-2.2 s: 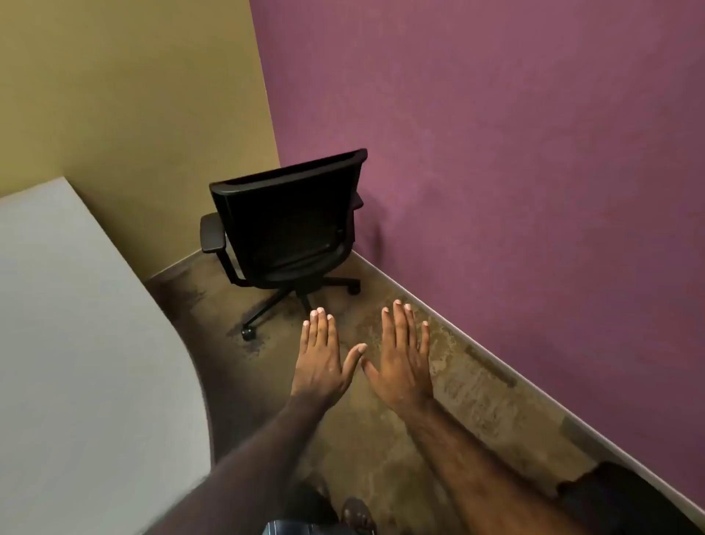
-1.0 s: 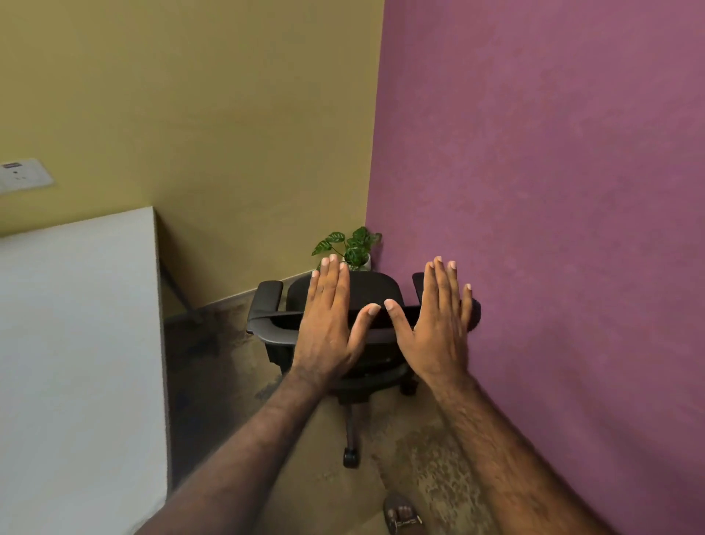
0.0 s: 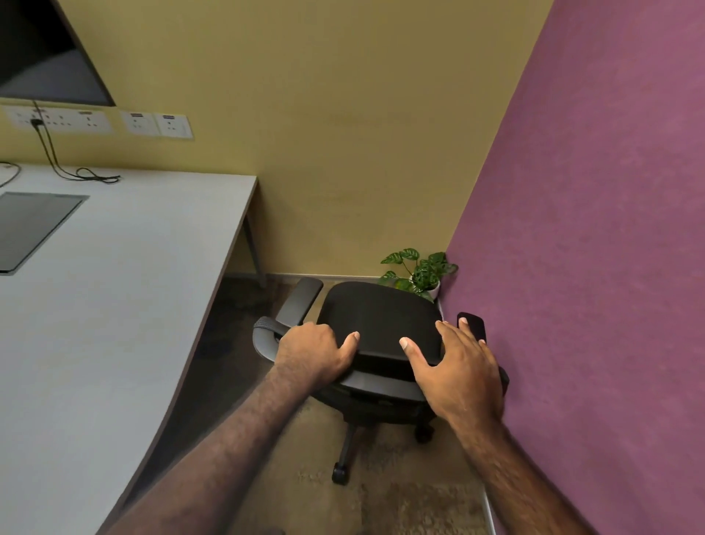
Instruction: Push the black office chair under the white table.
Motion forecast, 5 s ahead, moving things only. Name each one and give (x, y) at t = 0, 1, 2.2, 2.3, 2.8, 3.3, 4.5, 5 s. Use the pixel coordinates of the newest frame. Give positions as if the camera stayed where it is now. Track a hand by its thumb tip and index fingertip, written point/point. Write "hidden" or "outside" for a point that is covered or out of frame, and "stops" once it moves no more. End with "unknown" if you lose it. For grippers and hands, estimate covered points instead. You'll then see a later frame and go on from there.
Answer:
black mesh-back office chair: (374, 364) (313, 348) (290, 306) (291, 303) (279, 290) (283, 280) (267, 270) (255, 264)
left hand: (361, 334)/(323, 363) (317, 311)/(294, 325) (296, 242)/(279, 264) (297, 238)/(278, 261) (291, 219)/(275, 245) (300, 202)/(296, 233) (283, 183)/(273, 207) (260, 176)/(256, 201)
right hand: (405, 338)/(442, 324) (342, 296)/(356, 286) (307, 233)/(317, 242) (307, 229)/(316, 237) (299, 210)/(304, 217) (306, 189)/(306, 201) (281, 168)/(282, 176) (257, 161)/(262, 171)

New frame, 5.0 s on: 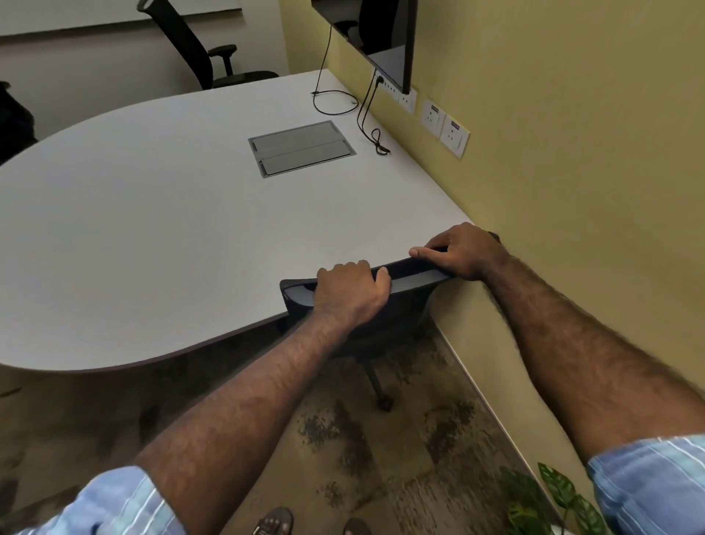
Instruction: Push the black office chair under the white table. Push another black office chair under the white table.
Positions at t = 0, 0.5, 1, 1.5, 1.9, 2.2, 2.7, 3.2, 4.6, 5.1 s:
black mesh-back office chair: (380, 314) (385, 305) (387, 304) (387, 302) (379, 300) (379, 300) (379, 300) (379, 300) hidden hidden
left hand: (383, 268)/(362, 286) (393, 255)/(374, 274) (393, 250)/(377, 269) (394, 250)/(379, 267) (289, 284)/(276, 295) (175, 333)/(171, 338) outside outside outside outside
right hand: (411, 247)/(424, 257) (420, 224)/(428, 239) (388, 234)/(396, 251) (393, 231)/(404, 252) (349, 247)/(364, 271) (216, 299)/(238, 296) outside outside outside outside

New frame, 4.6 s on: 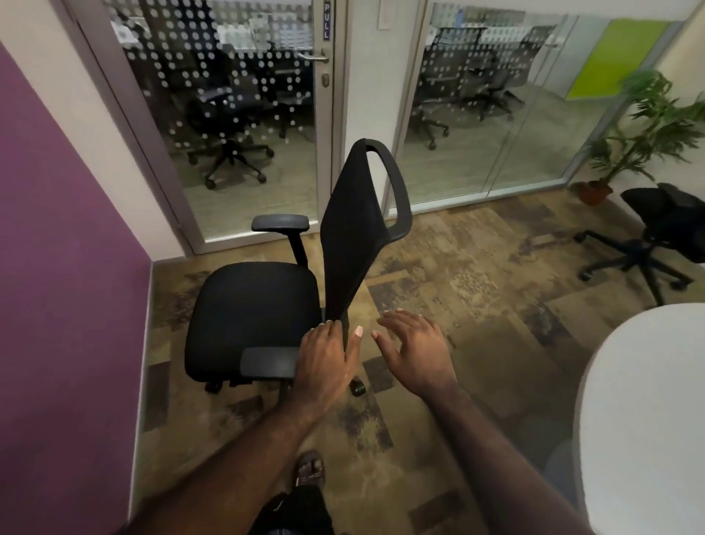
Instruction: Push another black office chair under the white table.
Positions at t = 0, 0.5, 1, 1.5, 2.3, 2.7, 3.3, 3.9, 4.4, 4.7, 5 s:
black mesh-back office chair: (303, 287) (303, 287) (319, 295) (322, 295) (311, 281) (308, 280) (314, 281) (308, 287) (287, 309) (283, 323) (287, 331)
left hand: (358, 332)/(341, 333) (283, 366)/(267, 328) (272, 382)/(269, 346) (267, 379)/(265, 344) (316, 306)/(301, 287) (366, 231)/(362, 221) (422, 210)/(409, 187) (400, 251)/(381, 232) (377, 296)/(330, 271) (342, 291)/(309, 308) (312, 306)/(286, 334)
right hand: (375, 332)/(381, 322) (297, 374)/(305, 328) (294, 383)/(291, 342) (291, 385)/(288, 343) (279, 285)/(278, 258) (333, 206)/(331, 184) (400, 187)/(390, 183) (391, 202)/(384, 191) (359, 244)/(358, 228) (343, 267)/(342, 254) (318, 297)/(334, 296)

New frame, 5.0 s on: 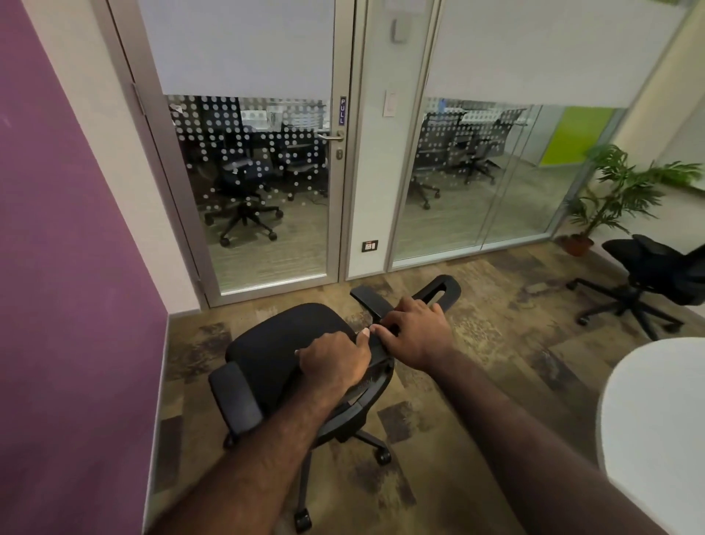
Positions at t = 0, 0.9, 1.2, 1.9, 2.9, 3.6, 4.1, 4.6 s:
black mesh-back office chair: (319, 370) (337, 467) outside outside outside outside outside outside
left hand: (366, 332)/(340, 359) (350, 423)/(314, 435) (358, 486)/(318, 500) outside outside outside outside outside
right hand: (372, 324)/(380, 325) (379, 423)/(395, 398) (398, 497)/(415, 461) outside outside outside outside outside

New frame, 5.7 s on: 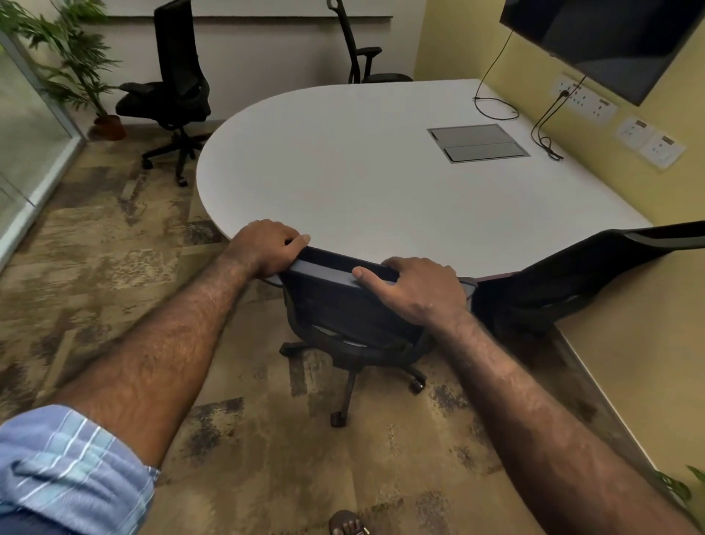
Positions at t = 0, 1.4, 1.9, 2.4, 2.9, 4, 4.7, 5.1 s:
black mesh-back office chair: (358, 314) (411, 309) (404, 313) (398, 321) (405, 309) (399, 318) (383, 320) (385, 327)
left hand: (307, 233)/(296, 253) (355, 231)/(340, 254) (345, 247)/(328, 269) (354, 275)/(336, 303) (374, 275)/(357, 299) (348, 262)/(336, 280) (323, 260)/(312, 270) (373, 275)/(348, 283)
right hand: (354, 267)/(383, 267) (418, 261)/(429, 258) (418, 270)/(426, 259) (434, 273)/(432, 269) (446, 250)/(443, 253) (437, 261)/(442, 266) (414, 273)/(425, 282) (405, 276)/(420, 285)

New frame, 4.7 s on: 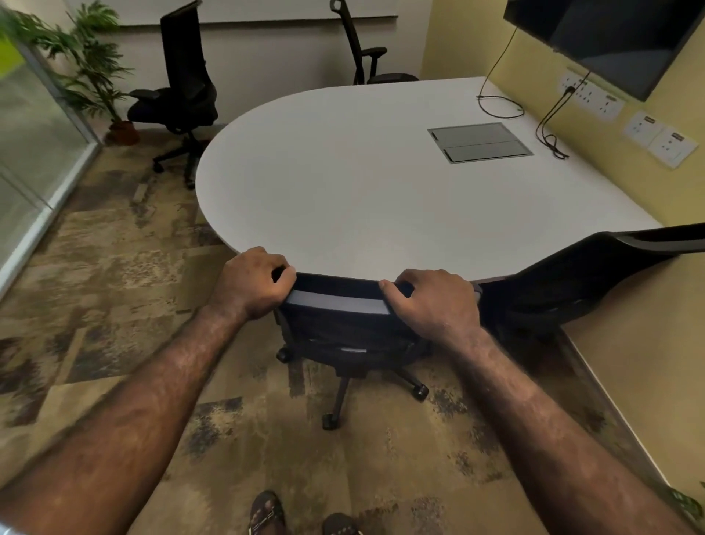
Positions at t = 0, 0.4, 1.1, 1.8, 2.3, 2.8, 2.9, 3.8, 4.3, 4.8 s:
black mesh-back office chair: (352, 325) (355, 333) (295, 405) (253, 474) (272, 439) (301, 353) (310, 334) (346, 302) (349, 308) (336, 305)
left hand: (291, 264)/(285, 274) (339, 279)/(321, 287) (320, 380)/(295, 398) (294, 478)/(266, 483) (285, 392)/(257, 407) (292, 284)/(279, 292) (299, 270)/(284, 279) (325, 236)/(306, 257) (287, 230)/(273, 260) (269, 228)/(265, 253)
right hand: (382, 278)/(399, 286) (371, 281)/(394, 289) (376, 385)/(397, 365) (357, 482)/(380, 448) (324, 413)/(358, 389) (320, 293)/(356, 295) (332, 274)/(362, 279) (372, 236)/(391, 256) (356, 243)/(379, 263) (335, 247)/(356, 256)

